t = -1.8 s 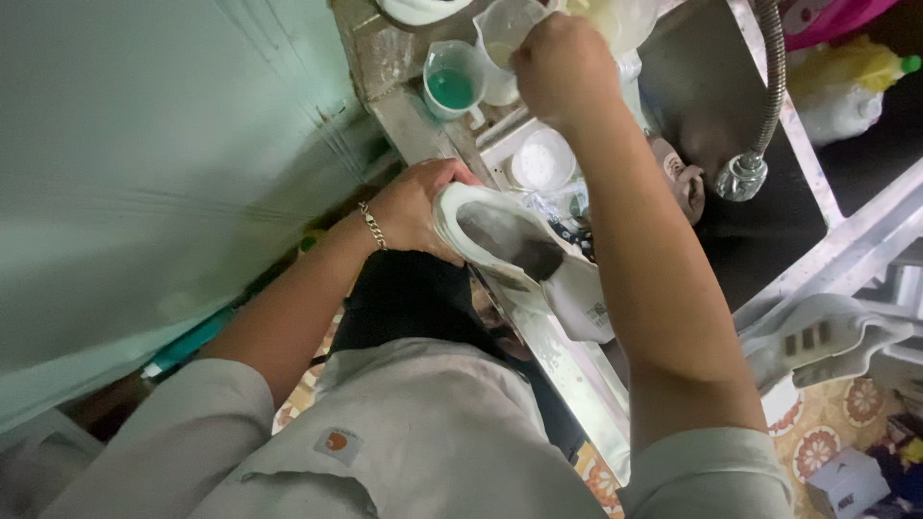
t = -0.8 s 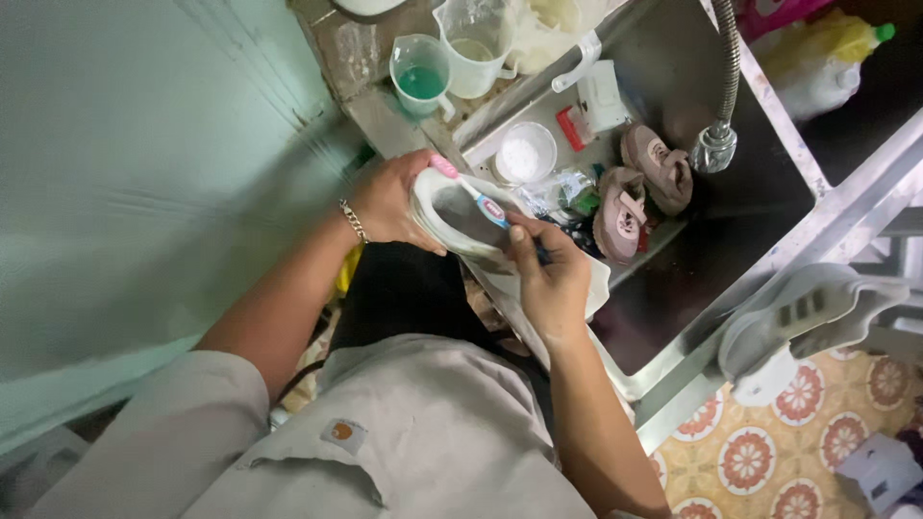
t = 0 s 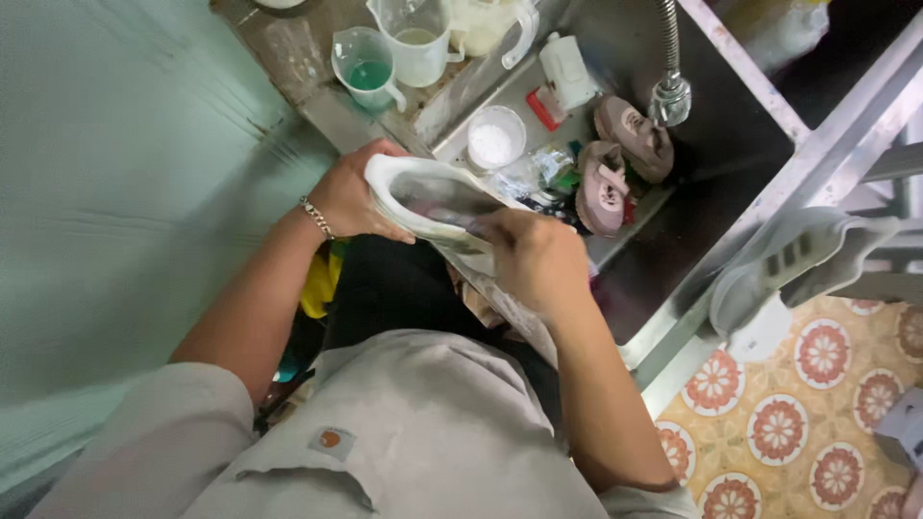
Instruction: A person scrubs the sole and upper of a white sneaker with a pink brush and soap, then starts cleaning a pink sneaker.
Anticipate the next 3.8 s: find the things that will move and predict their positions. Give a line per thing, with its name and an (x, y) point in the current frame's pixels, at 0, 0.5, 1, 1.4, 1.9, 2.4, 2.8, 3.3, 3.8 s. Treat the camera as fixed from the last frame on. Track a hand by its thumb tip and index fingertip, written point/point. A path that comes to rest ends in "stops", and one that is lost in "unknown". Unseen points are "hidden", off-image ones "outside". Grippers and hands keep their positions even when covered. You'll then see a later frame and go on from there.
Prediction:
white sneaker with grey stripes: (454, 216) (466, 220) (532, 178) (602, 92) (566, 114) stops
pink and blue toothbrush: (469, 219) (543, 247) (614, 321) (622, 305) (618, 303) (615, 301) (617, 302) (616, 299) (628, 306)
pink sneaker: (601, 187) (601, 187) (601, 187) (601, 187) (601, 187) (601, 187) (601, 187) (604, 207) (596, 185)
left hand: (407, 237)/(404, 164) (408, 242)/(409, 159) (513, 206)/(477, 186) (601, 106)/(561, 95) (568, 23)/outside outside (596, 79)/(602, 63) (672, 180)/(635, 179) (604, 214)/(606, 213)
right hand: (488, 232)/(482, 224) (574, 269)/(568, 259) (622, 355)/(629, 339) (627, 343)/(633, 327) (627, 338)/(632, 321) (623, 333)/(627, 317) (626, 328)/(627, 316) (623, 325)/(626, 315) (629, 328)/(642, 308)

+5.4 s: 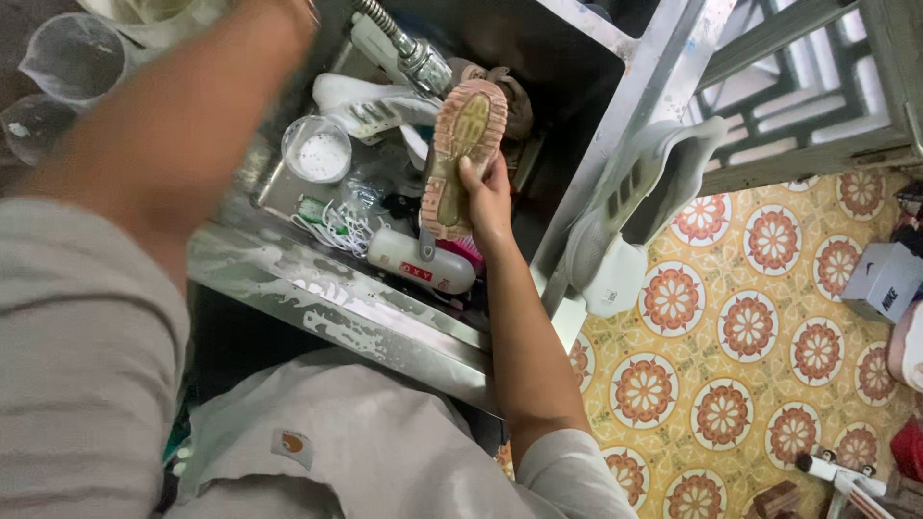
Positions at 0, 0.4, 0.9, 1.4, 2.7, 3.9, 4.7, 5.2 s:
pink sneaker: (464, 156) (407, 179) (257, 187) (221, 176) (328, 289) (359, 320) (368, 298) (354, 322)
pink scrub brush: (461, 251) (462, 241) (462, 233) (461, 194) (425, 255) (392, 305) (356, 320) (396, 288)
left hand: (395, 76)/(360, 83) (427, 241)/(376, 175) (267, 237)/(228, 176) (234, 233)/(187, 189) (317, 293)/(326, 257) (377, 355)/(350, 296) (372, 341)/(355, 298) (376, 346)/(353, 305)
right hand: (461, 155)/(489, 138) (414, 200)/(423, 169) (463, 256)/(477, 234) (464, 187)/(468, 186) (417, 278)/(440, 269) (401, 293)/(408, 314) (380, 285)/(388, 325) (414, 272)/(419, 302)

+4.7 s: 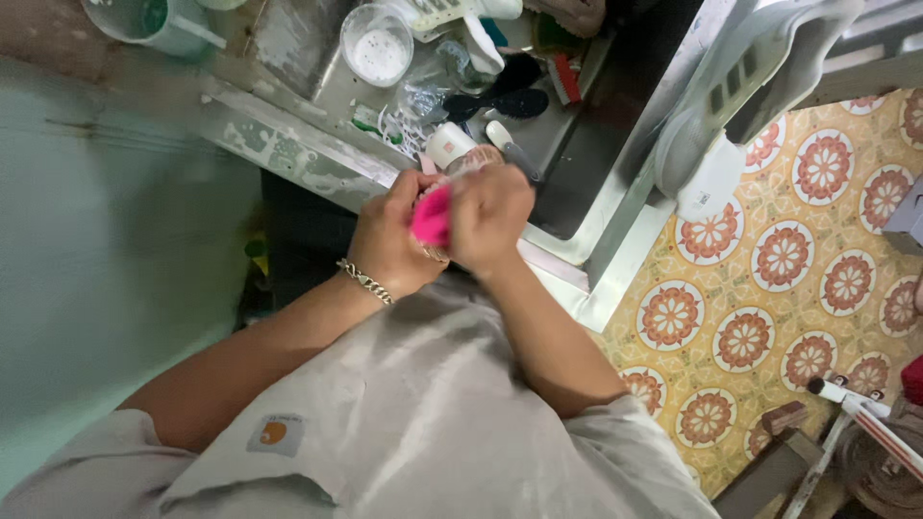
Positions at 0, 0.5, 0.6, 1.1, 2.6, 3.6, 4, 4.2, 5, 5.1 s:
pink sneaker: (454, 187) (438, 214) (434, 221) (445, 205) (446, 220) (405, 252) (418, 261) (404, 272) (393, 269) (410, 259)
pink scrub brush: (433, 216) (469, 186) (456, 188) (443, 227) (471, 200) (451, 244) (475, 201) (437, 223) (420, 241) (474, 199)
left hand: (456, 233)/(439, 189) (459, 238)/(435, 197) (460, 234)/(435, 198) (453, 243)/(430, 202) (451, 244)/(434, 205) (418, 279)/(388, 235) (415, 301)/(389, 257) (412, 293)/(393, 257) (400, 296)/(377, 254) (403, 297)/(377, 253)
right hand: (468, 173)/(472, 217) (500, 161)/(498, 196) (485, 161)/(485, 197) (470, 197)/(471, 211) (489, 185)/(494, 214) (477, 214)/(486, 234) (497, 178)/(501, 207) (456, 193)/(472, 229) (450, 213)/(456, 225) (492, 182)/(495, 207)

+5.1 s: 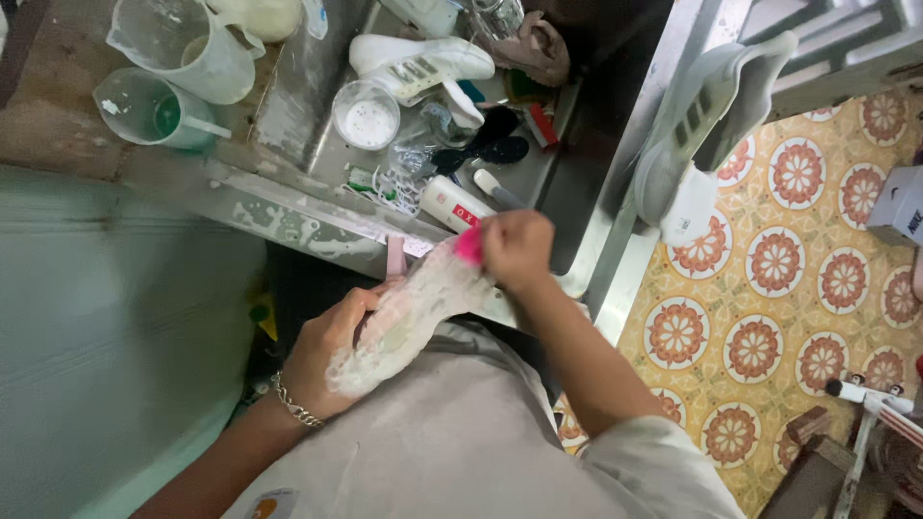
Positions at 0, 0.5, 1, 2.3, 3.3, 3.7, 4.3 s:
pink sneaker: (414, 310) (408, 313) (413, 309) (402, 327) (445, 280) (446, 280) (453, 274)
pink scrub brush: (469, 245) (462, 262) (457, 302) (424, 289) (501, 253) (472, 268) (478, 263)
left hand: (411, 348)/(383, 308) (405, 347)/(373, 311) (403, 348)/(371, 309) (416, 346)/(389, 314) (441, 311)/(413, 279) (450, 294)/(427, 271) (462, 287)/(440, 258)
right hand: (484, 228)/(490, 250) (475, 247)/(490, 269) (471, 278)/(487, 289) (451, 262)/(455, 278) (506, 242)/(516, 264) (489, 255)/(499, 270) (484, 256)/(492, 275)

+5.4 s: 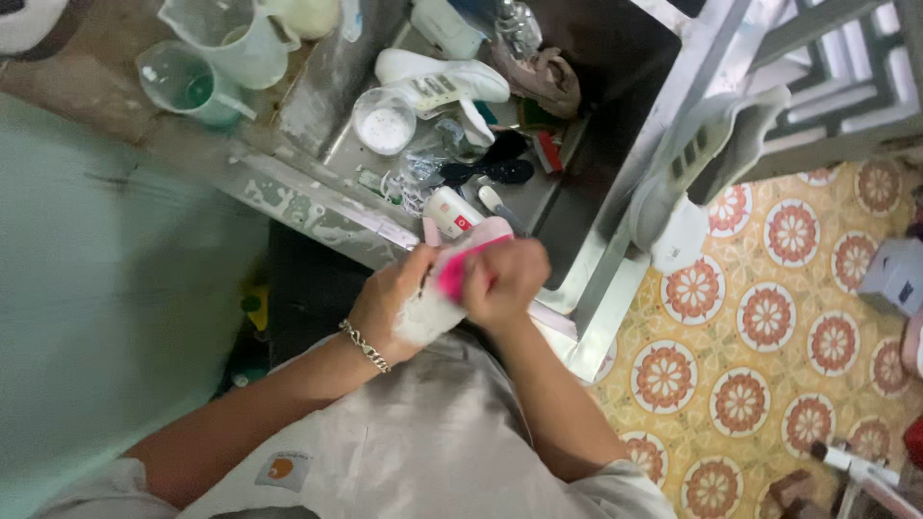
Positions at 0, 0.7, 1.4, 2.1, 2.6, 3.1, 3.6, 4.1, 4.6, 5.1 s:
pink sneaker: (444, 288) (405, 268) (484, 210) (498, 199) (497, 205) (497, 208) (482, 205) (473, 191) (455, 194) (442, 190)
pink scrub brush: (460, 272) (506, 222) (503, 155) (543, 202) (559, 203) (525, 236) (492, 244) (486, 231) (502, 203) (503, 194)
left hand: (451, 299)/(439, 263) (394, 305)/(364, 271) (475, 239)/(463, 164) (501, 160)/(522, 175) (508, 160)/(515, 169) (503, 167)/(517, 174) (485, 154)/(506, 160) (466, 141)/(490, 145) (447, 132)/(471, 133) (434, 127)/(456, 124)
right hand: (470, 269)/(475, 290) (519, 206)/(521, 238) (463, 230)/(505, 178) (531, 214)/(536, 231) (550, 212)/(545, 236) (521, 231)/(531, 240) (483, 231)/(487, 256) (474, 234)/(493, 255) (481, 220)/(495, 239) (487, 206)/(500, 230)

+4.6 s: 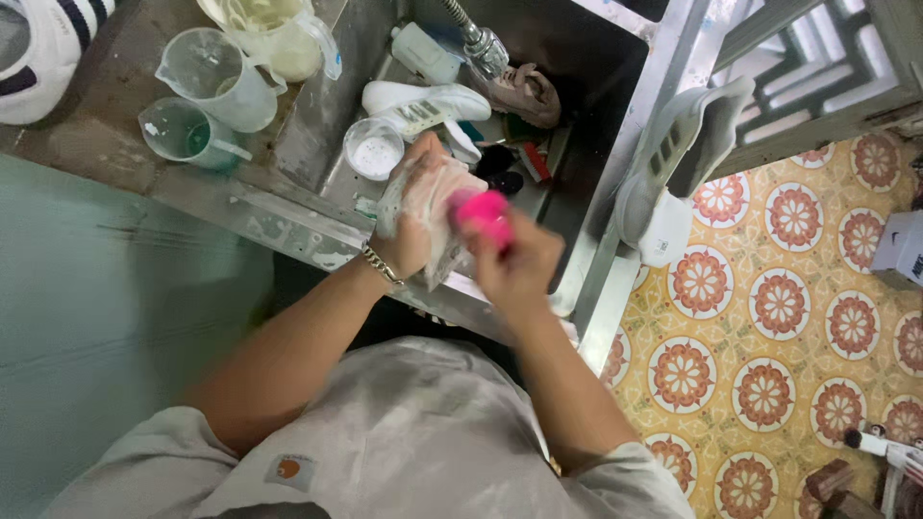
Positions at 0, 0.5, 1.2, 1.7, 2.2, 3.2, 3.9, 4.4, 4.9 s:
pink sneaker: (440, 213) (428, 211) (417, 209) (388, 215) (374, 265) (389, 274) (413, 292) (400, 281) (396, 289)
pink scrub brush: (482, 216) (482, 208) (461, 233) (466, 228) (509, 241) (420, 287) (433, 326) (515, 231) (462, 241)
left hand: (425, 156)/(449, 155) (414, 153)/(435, 148) (382, 159)/(400, 155) (367, 181)/(387, 173) (347, 304)/(321, 265) (367, 330)/(370, 295) (426, 352)/(405, 270) (404, 345)/(379, 325) (360, 323)/(343, 336)
right hand: (463, 234)/(479, 251) (468, 221)/(483, 242) (445, 249)/(462, 261) (447, 235)/(467, 260) (510, 240)/(514, 253) (440, 260)/(452, 291) (455, 301)/(471, 335) (517, 224)/(527, 247) (442, 277)/(458, 256)

